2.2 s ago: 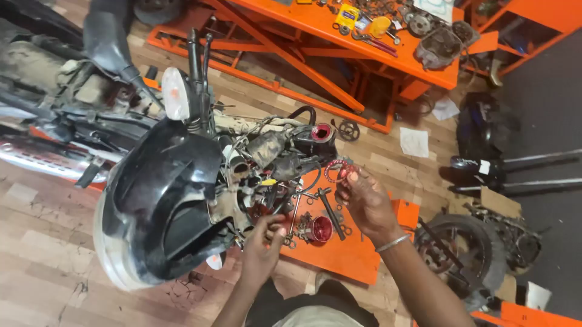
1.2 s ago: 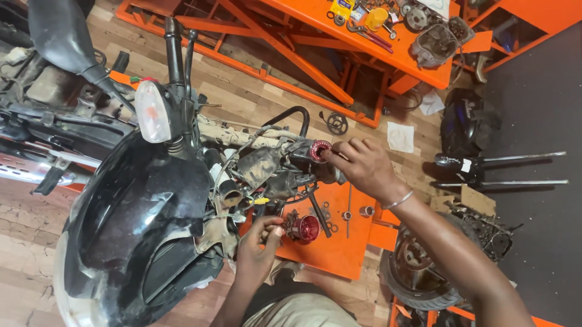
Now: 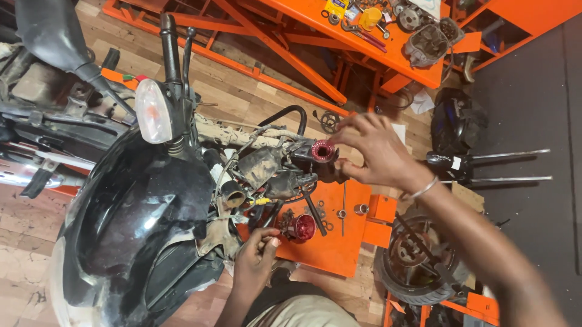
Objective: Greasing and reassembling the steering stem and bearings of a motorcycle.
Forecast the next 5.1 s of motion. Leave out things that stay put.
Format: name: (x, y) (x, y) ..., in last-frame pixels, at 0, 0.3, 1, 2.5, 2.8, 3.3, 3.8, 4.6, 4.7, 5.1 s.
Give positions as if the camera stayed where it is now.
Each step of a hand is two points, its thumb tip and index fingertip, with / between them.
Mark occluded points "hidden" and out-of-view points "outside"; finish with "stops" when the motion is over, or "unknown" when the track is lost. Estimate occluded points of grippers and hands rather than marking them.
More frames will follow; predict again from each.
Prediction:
left hand: (276, 241)/(276, 233) (280, 241)/(280, 233) (276, 246)/(278, 239) (275, 249)/(277, 242) (277, 248)/(279, 242) (281, 250)/(284, 243) (281, 252)/(284, 245) (297, 249)/(297, 243) (297, 250)/(298, 243) (290, 249)/(292, 242)
right hand: (342, 165)/(332, 143) (337, 148)/(319, 149) (323, 193)/(327, 149) (342, 166)/(335, 144) (329, 143)/(330, 158) (316, 153)/(334, 152) (363, 141)/(327, 138) (369, 144)/(349, 147) (371, 147)/(348, 147) (370, 181)/(351, 164)

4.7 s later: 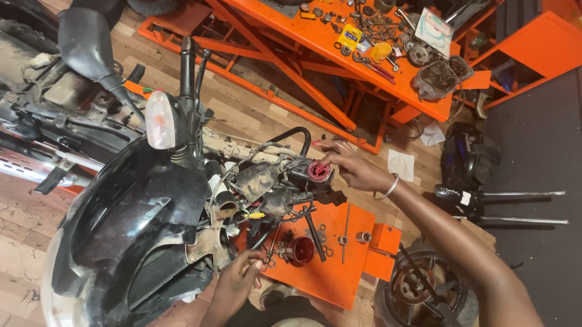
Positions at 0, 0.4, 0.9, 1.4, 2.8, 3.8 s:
left hand: (259, 263)/(263, 257) (253, 262)/(258, 255) (247, 264)/(252, 257) stops
right hand: (345, 172)/(320, 169) (335, 204)/(315, 185) (281, 188)/(295, 156) (310, 184)/(308, 159) (321, 185)/(313, 172) (313, 183)/(308, 168)

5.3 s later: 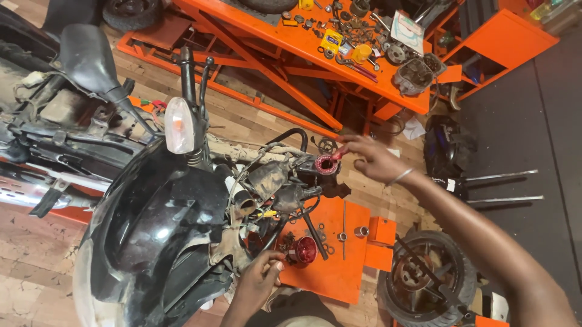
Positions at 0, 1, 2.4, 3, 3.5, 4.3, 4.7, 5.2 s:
left hand: (280, 265)/(283, 258) (281, 263)/(281, 256) (284, 263)/(284, 257) (283, 265)/(283, 258) (284, 268)/(286, 261) (318, 308)/(315, 301) outside (333, 322)/(330, 314)
right hand: (360, 164)/(335, 159) (342, 195)/(325, 177) (314, 186)/(316, 164) (339, 183)/(337, 166) (337, 203)/(324, 169) (346, 197)/(342, 166) (344, 189)/(335, 159) (339, 155)/(327, 147)

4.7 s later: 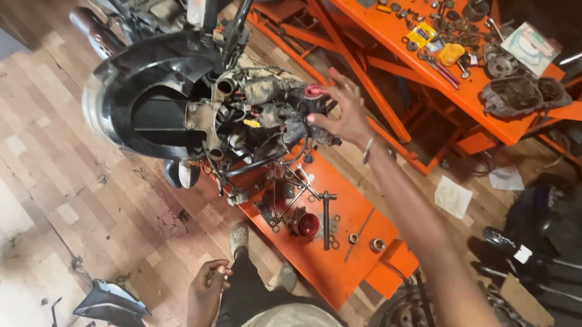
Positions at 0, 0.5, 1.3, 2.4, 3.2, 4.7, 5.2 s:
steel bearing race ring: (335, 227) (335, 227) (335, 227) (335, 227) (335, 227) (335, 227) (364, 227)
left hand: (222, 269)/(227, 264) (246, 256)/(250, 251) (277, 272)/(277, 267) (326, 246)/(326, 233) (316, 224)/(322, 220) (367, 253)/(367, 239) (367, 229)/(365, 223)
right hand: (310, 124)/(316, 93) (328, 100)/(324, 91) (352, 114)/(343, 102) outside (324, 304)/(324, 303) (334, 297)/(330, 295) unknown

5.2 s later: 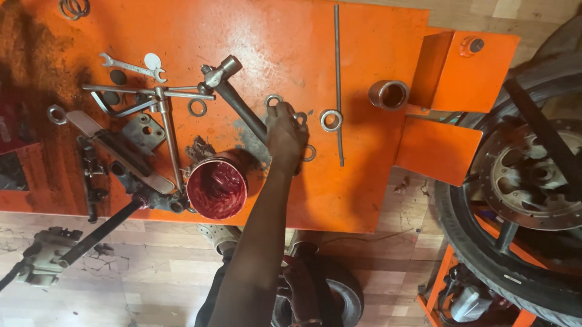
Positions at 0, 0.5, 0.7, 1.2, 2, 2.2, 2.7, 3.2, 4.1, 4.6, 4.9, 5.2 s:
steel bearing race ring: (300, 119) (260, 160) (244, 176) (206, 214) outside hidden hidden hidden hidden hidden hidden hidden
left hand: (303, 125)/(294, 112) (208, 215)/(205, 210) (213, 180)/(209, 160) (199, 220)/(196, 205) outside unknown

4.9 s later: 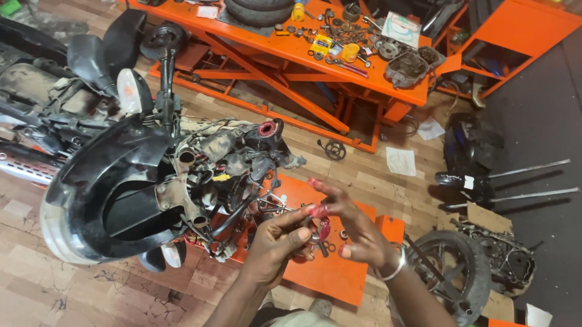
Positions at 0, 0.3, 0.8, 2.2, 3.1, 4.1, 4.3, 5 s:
steel bearing race ring: (317, 226) (314, 224) (315, 218) (334, 223) (327, 220) (332, 229) (334, 231) (346, 230)
left hand: (307, 231)/(313, 211) (304, 229)/(309, 210) (313, 228)/(308, 201) (325, 233)/(316, 217) (317, 224)/(324, 225) (321, 229)/(327, 231) (326, 232)/(333, 233) (335, 235)/(340, 235)
right hand: (341, 252)/(321, 210) (330, 278)/(324, 241) (349, 256)/(320, 201) (343, 227)/(365, 186) (332, 267)/(343, 210) (383, 257)/(348, 246) (410, 236)/(353, 244) (426, 236)/(373, 251)

